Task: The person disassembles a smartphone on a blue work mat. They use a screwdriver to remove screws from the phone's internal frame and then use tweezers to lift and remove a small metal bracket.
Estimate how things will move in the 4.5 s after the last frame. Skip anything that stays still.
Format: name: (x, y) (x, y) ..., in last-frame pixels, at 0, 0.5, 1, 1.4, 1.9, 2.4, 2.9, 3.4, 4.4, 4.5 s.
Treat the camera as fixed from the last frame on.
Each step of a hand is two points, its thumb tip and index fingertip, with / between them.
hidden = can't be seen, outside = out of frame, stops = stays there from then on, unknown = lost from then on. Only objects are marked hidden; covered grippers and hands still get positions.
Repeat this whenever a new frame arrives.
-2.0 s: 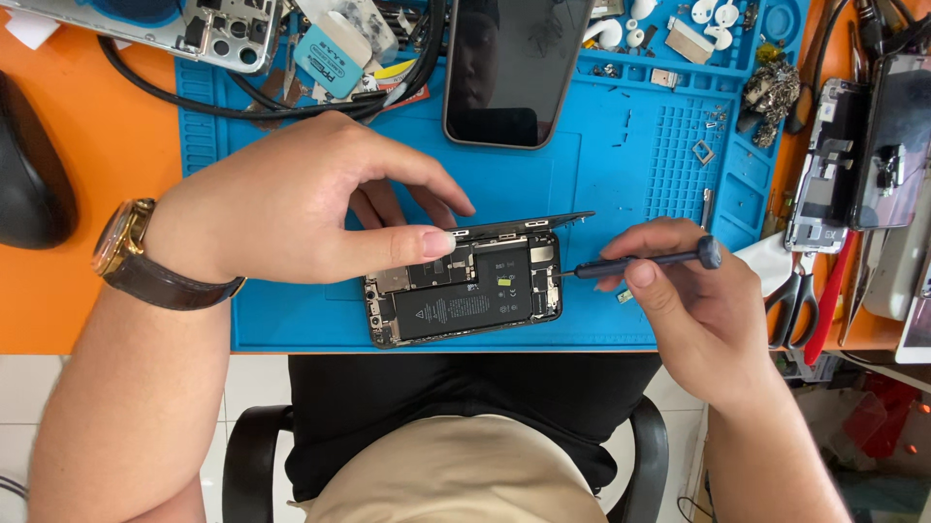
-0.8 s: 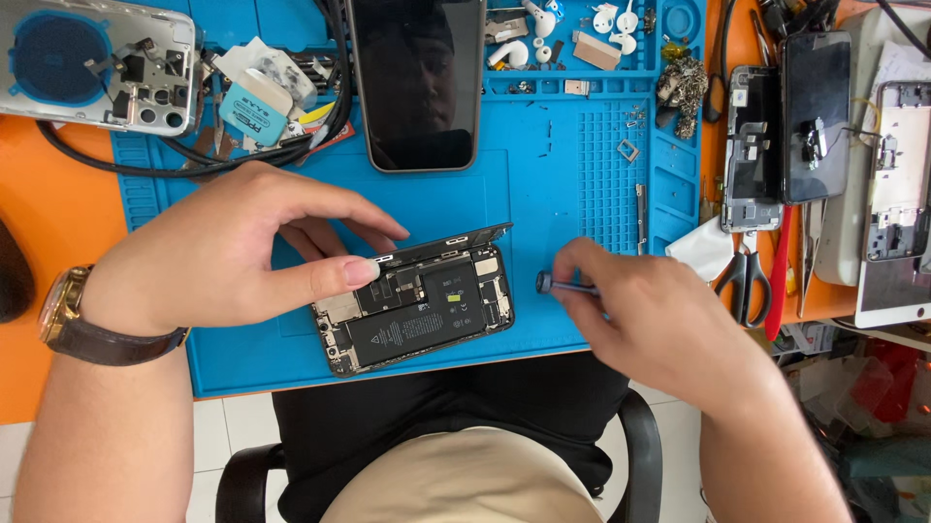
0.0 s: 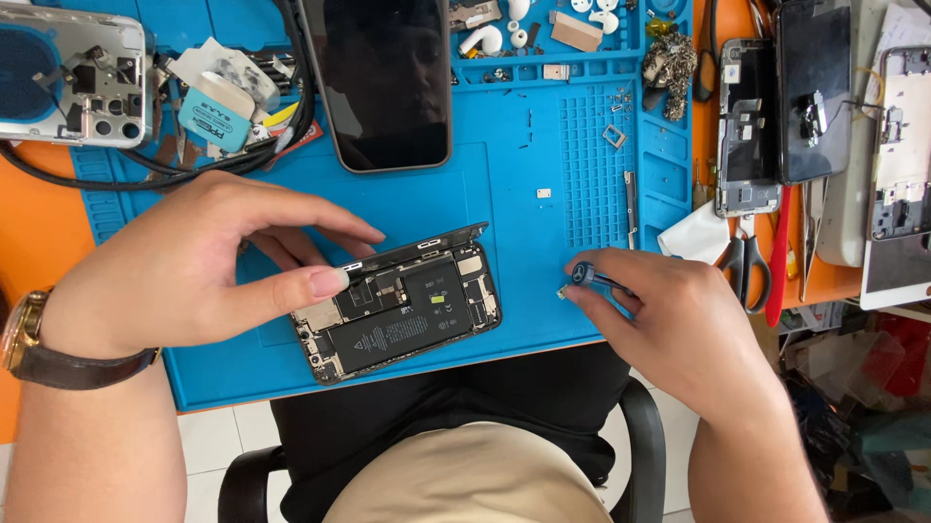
opened smartphone with raised screen: (396, 305) (398, 307) (366, 317) (363, 320) (359, 319) (360, 316) (360, 318) (352, 323) (347, 330) (357, 325)
dark blue precision screwdriver: (602, 280) (584, 292) (464, 393) (486, 428) (486, 316) (486, 317) (500, 305) (456, 314) (449, 389) hidden
left hand: (340, 276)/(380, 238) (345, 277)/(384, 242) (335, 282)/(373, 247) (337, 283)/(371, 251) (336, 280)/(371, 247) (336, 280)/(372, 243) (338, 280)/(374, 243) (337, 284)/(371, 248) (341, 286)/(371, 254) (344, 284)/(377, 248)
right hand: (576, 294)/(578, 279) (569, 305)/(577, 294) (474, 390)/(455, 378) (470, 411)/(446, 401) (456, 305)/(451, 301) (456, 306)/(449, 296) (461, 301)/(455, 299) (479, 315)/(456, 301) (473, 389)/(454, 390) (476, 354)/(454, 347)

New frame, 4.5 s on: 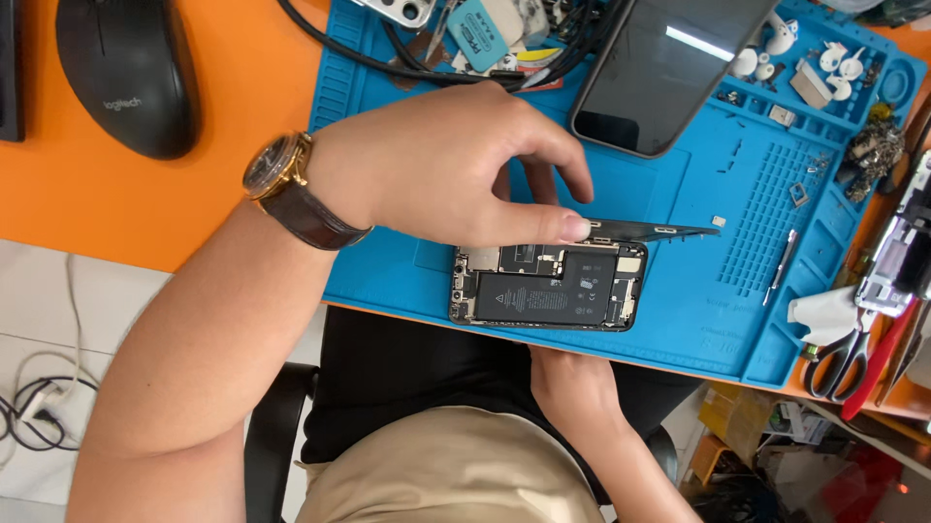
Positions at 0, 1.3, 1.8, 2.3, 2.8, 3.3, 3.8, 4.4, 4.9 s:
opened smartphone with raised screen: (550, 278) hidden (504, 249) (559, 294) (590, 287) (585, 285) (576, 286) stops
dark blue precision screwdriver: hidden hidden hidden hidden (724, 357) (716, 351) (725, 329) (732, 345) (738, 359)
left hand: (577, 233)/(587, 212) (566, 184)/(587, 200) (578, 180)/(603, 189) (601, 236)/(611, 226) (597, 245)/(612, 220) (586, 243)/(603, 218) (584, 241)/(598, 215) (584, 245)/(598, 221) (585, 248)/(599, 222)

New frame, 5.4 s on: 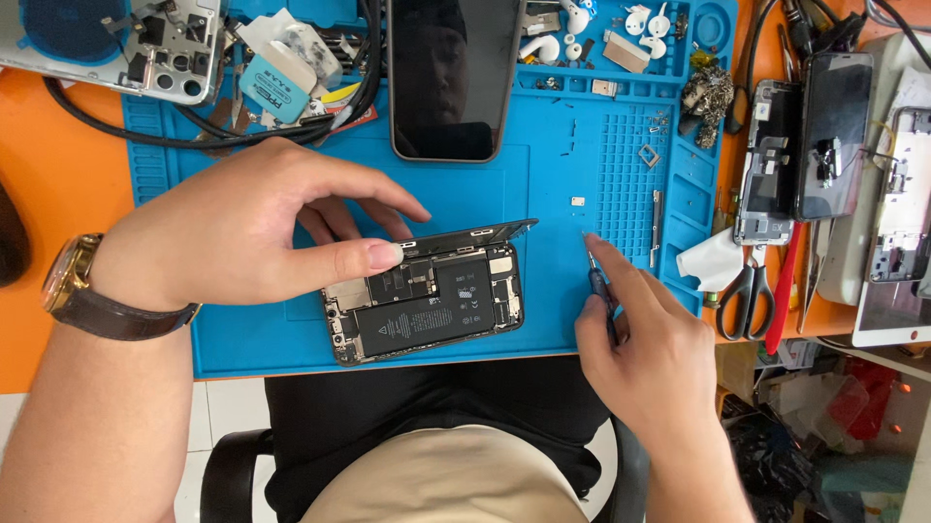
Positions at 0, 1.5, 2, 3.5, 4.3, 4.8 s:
opened smartphone with raised screen: (425, 298) (406, 303) (402, 304) (410, 302) (429, 295) (421, 297)
dark blue precision screwdriver: (601, 289) (541, 328) (537, 325) hidden hidden hidden
right hand: (602, 300)/(590, 242) (545, 347)/(555, 335) (546, 350)/(549, 330) (615, 373)/(525, 331) (628, 297)/(605, 236) (634, 301)/(601, 231)

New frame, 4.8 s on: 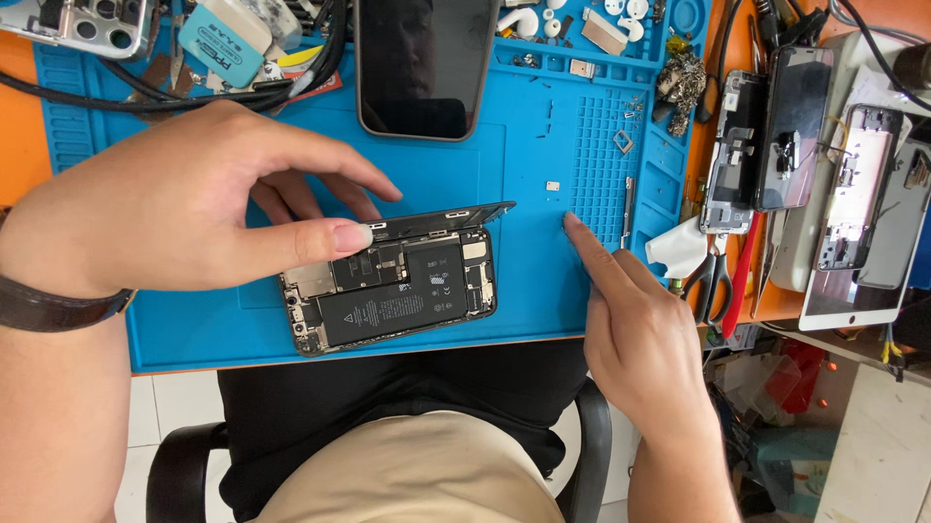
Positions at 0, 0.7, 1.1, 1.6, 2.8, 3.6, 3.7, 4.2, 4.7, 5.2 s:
opened smartphone with raised screen: (391, 285) (383, 284) (380, 288) (378, 290) (372, 292) (396, 287) (397, 286) (384, 287) (372, 292) (371, 293)
dark blue precision screwdriver: hidden (588, 337) (531, 287) (532, 287) (519, 285) (546, 315) (549, 319) (566, 337) (536, 316) (531, 312)
right hand: (606, 289)/(575, 218) (562, 347)/(577, 322) (523, 301)/(540, 289) (522, 298)/(543, 287) (582, 312)/(521, 299) (583, 294)/(568, 236) (586, 297)/(575, 236) (545, 345)/(561, 327) (526, 336)/(557, 326) (526, 335)/(554, 323)

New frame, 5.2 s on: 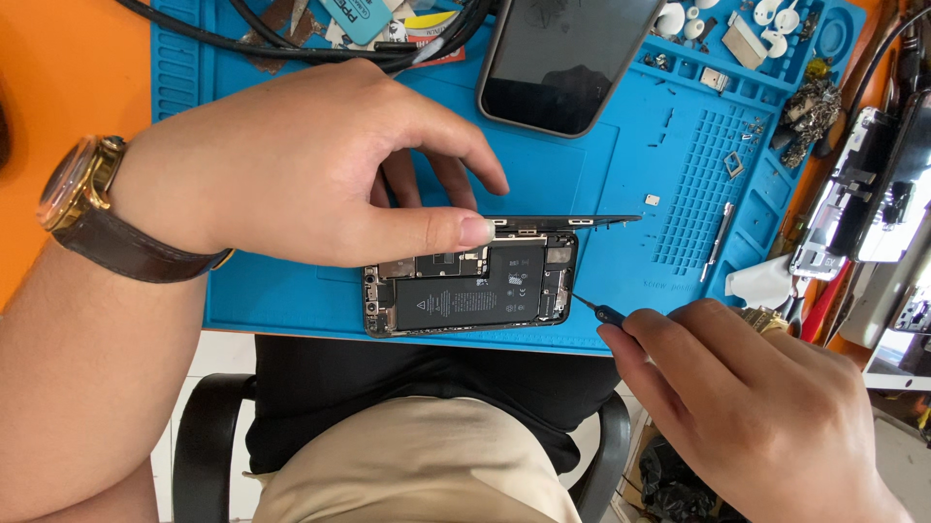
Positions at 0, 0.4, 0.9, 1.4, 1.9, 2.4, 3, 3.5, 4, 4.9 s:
opened smartphone with raised screen: (471, 279) (471, 278) (470, 278) (471, 278) (470, 279) (473, 276) (495, 274) (498, 275) (485, 272) (482, 271)
dark blue precision screwdriver: (620, 323) (618, 322) (619, 322) (586, 303) (582, 300) (756, 325) (687, 301) (673, 306) (613, 300) (731, 309)
small metal bracket: (561, 295) (561, 295) (561, 295) (561, 295) (561, 295) (561, 295) (561, 295) (561, 295) (567, 286) (659, 266)
left hand: (481, 234)/(498, 197) (480, 235)/(497, 198) (483, 232)/(498, 200) (483, 232)/(500, 200) (483, 237)/(499, 202) (479, 233)/(501, 199) (464, 225)/(503, 187) (482, 229)/(513, 190) (489, 220)/(512, 184) (483, 220)/(508, 181)
right hand: (610, 346)/(645, 340) (609, 352)/(643, 340) (615, 357)/(645, 340) (657, 376)/(604, 323) (645, 370)/(606, 317) (735, 315)/(758, 299) (695, 314)/(686, 259) (686, 328)/(676, 249) (576, 296)/(580, 274) (672, 281)/(673, 270)

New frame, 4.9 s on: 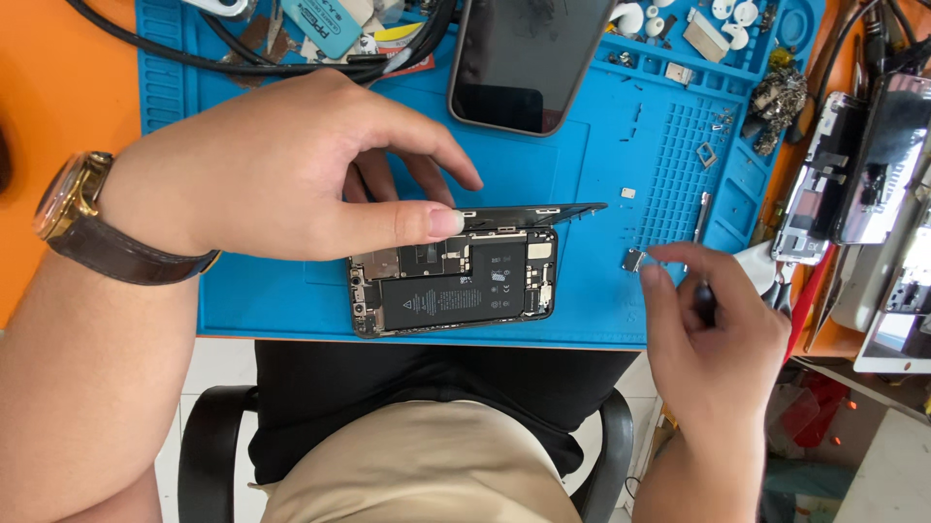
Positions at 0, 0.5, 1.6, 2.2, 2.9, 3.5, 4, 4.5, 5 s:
dark blue precision screwdriver: (704, 299) (577, 371) (580, 370) (574, 369) (556, 340) (541, 315) (528, 299) (535, 295) (542, 290)
left hand: (451, 225)/(478, 187) (454, 229)/(476, 194) (456, 228)/(476, 196) (458, 228)/(476, 195) (462, 228)/(476, 206) (459, 232)/(477, 203) (461, 240)/(467, 247) (453, 249)/(468, 249) (461, 232)/(464, 241)
right hand: (647, 275)/(647, 265) (542, 361)/(539, 287) (553, 371)/(547, 289) (579, 377)/(543, 349) (421, 366)/(383, 341) (436, 347)/(396, 336) (432, 341)/(412, 345) (547, 389)/(510, 350) (577, 357)/(555, 307)

